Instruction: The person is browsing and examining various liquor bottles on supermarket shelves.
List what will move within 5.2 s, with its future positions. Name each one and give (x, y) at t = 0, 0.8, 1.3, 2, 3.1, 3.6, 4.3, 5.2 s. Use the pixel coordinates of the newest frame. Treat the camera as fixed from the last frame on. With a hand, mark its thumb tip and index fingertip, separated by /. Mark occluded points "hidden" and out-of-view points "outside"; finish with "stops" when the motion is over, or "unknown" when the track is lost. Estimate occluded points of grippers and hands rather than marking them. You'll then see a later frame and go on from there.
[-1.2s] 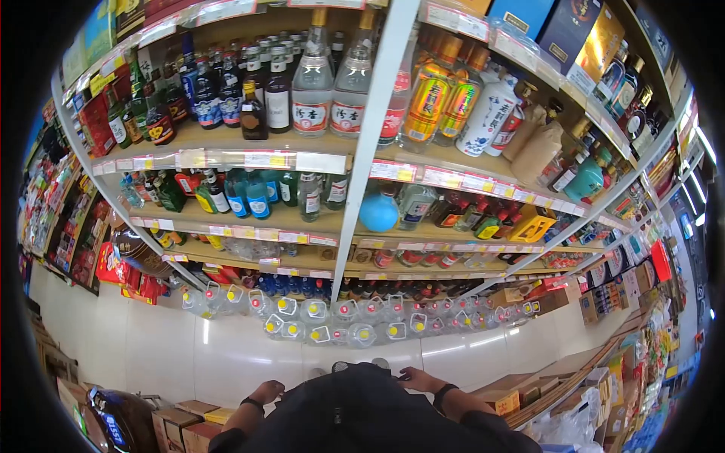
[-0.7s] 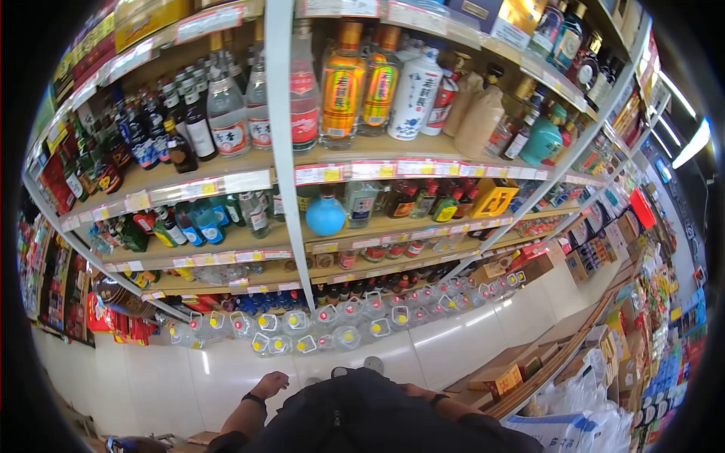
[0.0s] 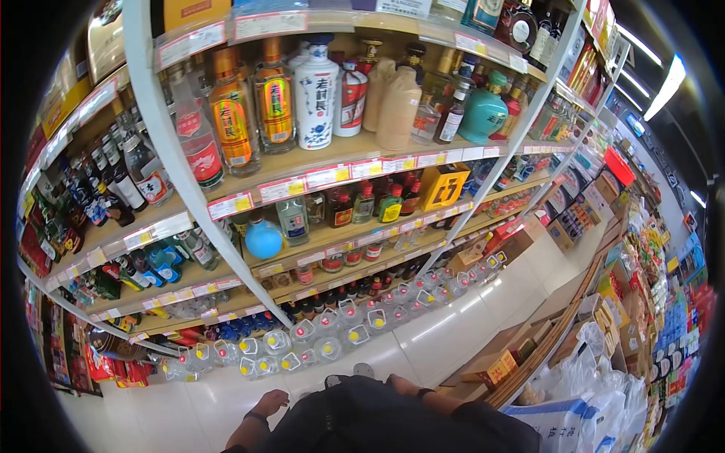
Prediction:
left hand: (286, 396)/(287, 397) (291, 410)/(294, 411) (291, 418)/(294, 419) (281, 419)/(284, 420) (265, 443)/(269, 443) (260, 437)/(263, 436) (171, 412)/(173, 411) unknown
right hand: (385, 385)/(387, 386) (377, 385)/(373, 385) (383, 383)/(385, 380) (370, 382)/(365, 382) (331, 391)/(337, 388) (320, 348)/(324, 349) (255, 350)/(257, 351) (241, 381)/(246, 380)

